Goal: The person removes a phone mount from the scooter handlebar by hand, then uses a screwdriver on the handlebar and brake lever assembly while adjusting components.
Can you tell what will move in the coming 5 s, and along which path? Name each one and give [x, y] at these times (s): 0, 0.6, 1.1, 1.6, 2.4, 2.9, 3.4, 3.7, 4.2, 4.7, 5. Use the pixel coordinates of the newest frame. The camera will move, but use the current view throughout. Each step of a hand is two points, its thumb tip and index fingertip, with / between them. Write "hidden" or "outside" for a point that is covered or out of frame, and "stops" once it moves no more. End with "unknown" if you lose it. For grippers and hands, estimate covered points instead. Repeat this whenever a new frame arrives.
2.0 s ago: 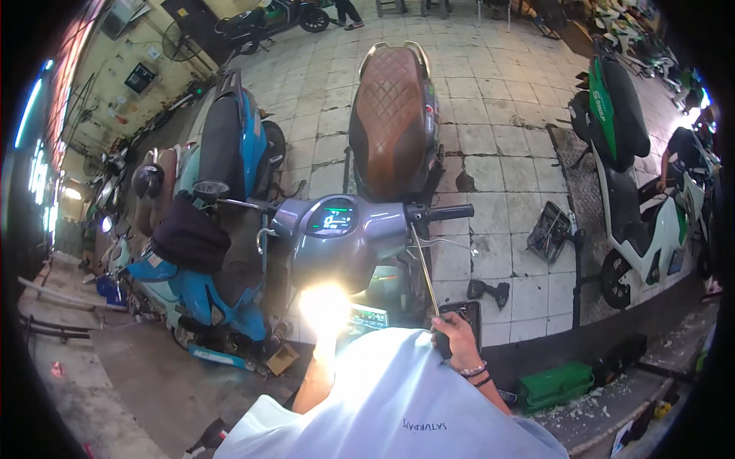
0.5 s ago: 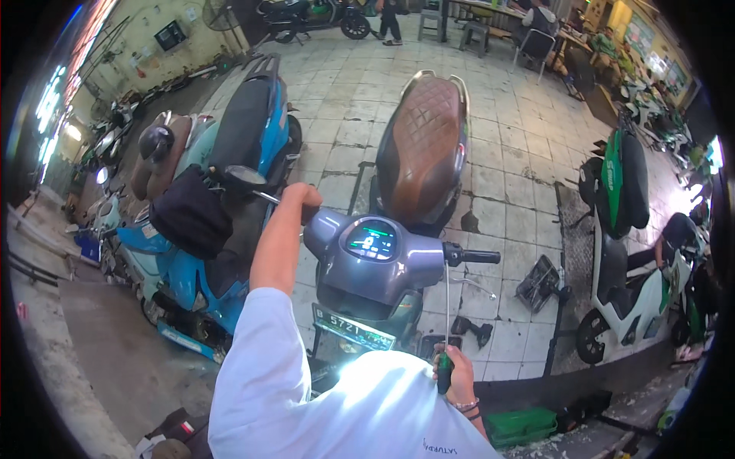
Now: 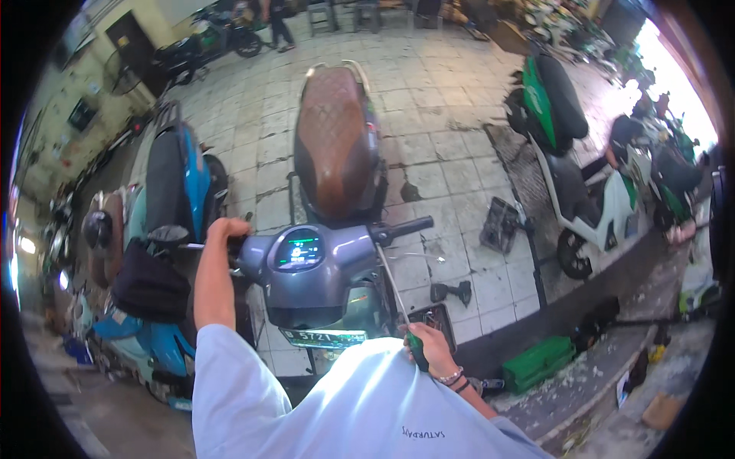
left hand: [245, 231]/[243, 232] [230, 226]/[239, 230] [250, 203]/[255, 195] [391, 300]/[384, 295] [388, 282]/[399, 283] [387, 280]/[394, 280] [380, 285]/[380, 273] [373, 284]/[387, 287] [379, 283]/[388, 288] [401, 304]/[405, 306] [400, 306]/[403, 309]
right hand: [414, 322]/[403, 326] [405, 324]/[392, 327] [403, 324]/[386, 326] [384, 345]/[398, 332] [403, 311]/[394, 321] [402, 310]/[397, 313] [384, 277]/[380, 245] [384, 277]/[379, 242] [384, 268]/[385, 244] [382, 264]/[380, 245] [379, 258]/[380, 242]

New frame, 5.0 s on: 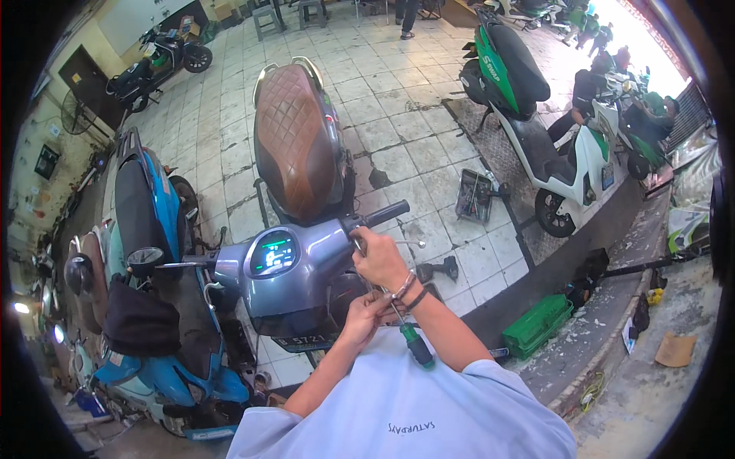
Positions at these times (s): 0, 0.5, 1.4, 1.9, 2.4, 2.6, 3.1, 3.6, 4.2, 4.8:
long green-handled screwdriver: [394, 308] [390, 305] [378, 304] [383, 306] [379, 302] [381, 301] [399, 297] [395, 306] [387, 307] [389, 303]
left hand: [388, 293]/[391, 295] [391, 300]/[392, 303] [379, 302]/[378, 307] [383, 302]/[383, 306] [385, 303]/[385, 306] [389, 298]/[389, 304] [386, 278]/[394, 280] [365, 270]/[370, 268] [358, 268]/[362, 264] [357, 262]/[361, 262]
right hand: [358, 248]/[355, 232] [356, 241]/[359, 250] [352, 232]/[359, 241] [354, 232]/[360, 241] [354, 234]/[355, 240] [362, 240]/[361, 243] [428, 325]/[424, 332] [423, 329]/[419, 338] [404, 320]/[398, 330] [404, 313]/[395, 323]

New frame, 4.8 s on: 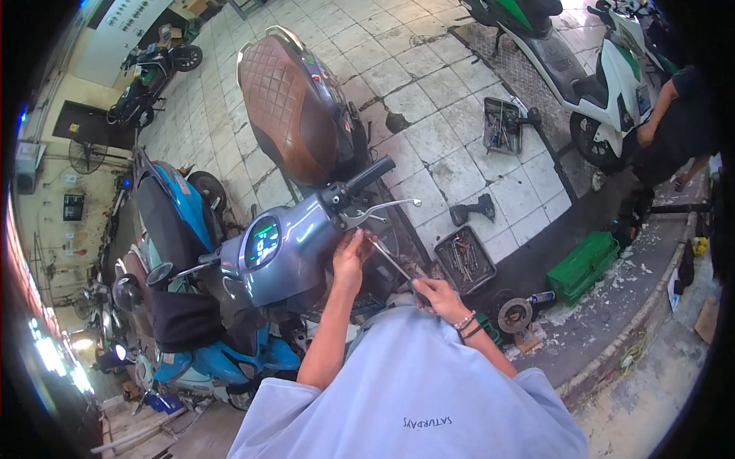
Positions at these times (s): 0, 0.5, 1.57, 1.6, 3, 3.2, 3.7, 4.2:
right hand: [416, 278]/[410, 288] [412, 280]/[402, 292] [420, 286]/[405, 289] [420, 286]/[404, 289] [407, 284]/[415, 271] [412, 285]/[417, 274] [410, 299]/[426, 287] [410, 283]/[397, 289]

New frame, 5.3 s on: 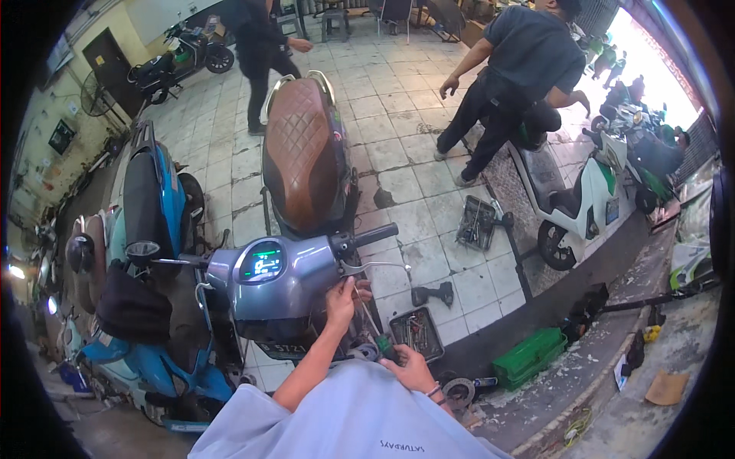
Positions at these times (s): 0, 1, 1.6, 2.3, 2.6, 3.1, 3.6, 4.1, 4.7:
left hand: [351, 275]/[361, 277] [355, 285]/[358, 286] [345, 283]/[348, 277] [340, 284]/[343, 276] [340, 286]/[343, 278] [341, 286]/[344, 277] [339, 285]/[343, 275] [352, 292]/[352, 291] [349, 289]/[352, 288]
right hand: [385, 356]/[393, 346] [387, 339]/[366, 342] [385, 333]/[372, 332] [381, 332]/[369, 333] [380, 334]/[365, 335] [380, 333]/[362, 339] [378, 339]/[363, 338] [374, 345]/[377, 336] [383, 363]/[391, 353]

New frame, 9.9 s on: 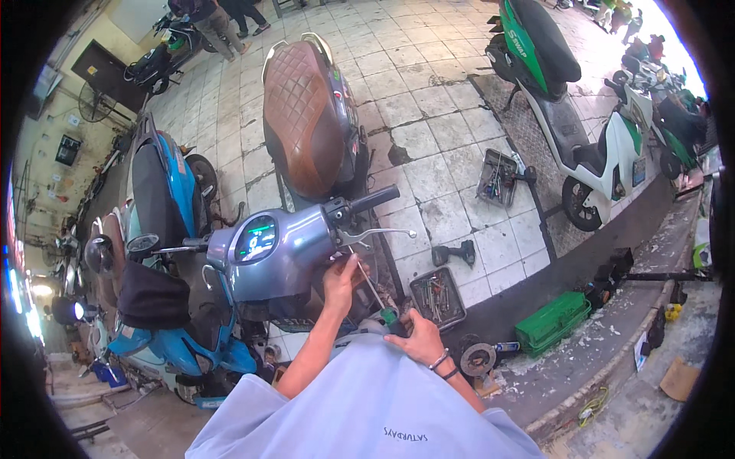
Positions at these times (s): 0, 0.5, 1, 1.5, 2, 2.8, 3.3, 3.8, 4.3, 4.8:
left hand: [353, 253]/[358, 255] [353, 252]/[359, 253] [355, 251]/[360, 253] [351, 248]/[360, 252] [353, 260]/[359, 267] [347, 221]/[344, 198] [344, 222]/[340, 204] [348, 219]/[343, 202] [351, 220]/[343, 204] [353, 217]/[347, 203]
right hand: [388, 335]/[405, 319] [393, 332]/[402, 317] [382, 333]/[400, 318] [400, 334]/[399, 328] [402, 319]/[378, 332] [400, 321]/[381, 334] [402, 321]/[384, 341] [404, 323]/[393, 341] [405, 318]/[397, 338] [408, 315]/[394, 333]

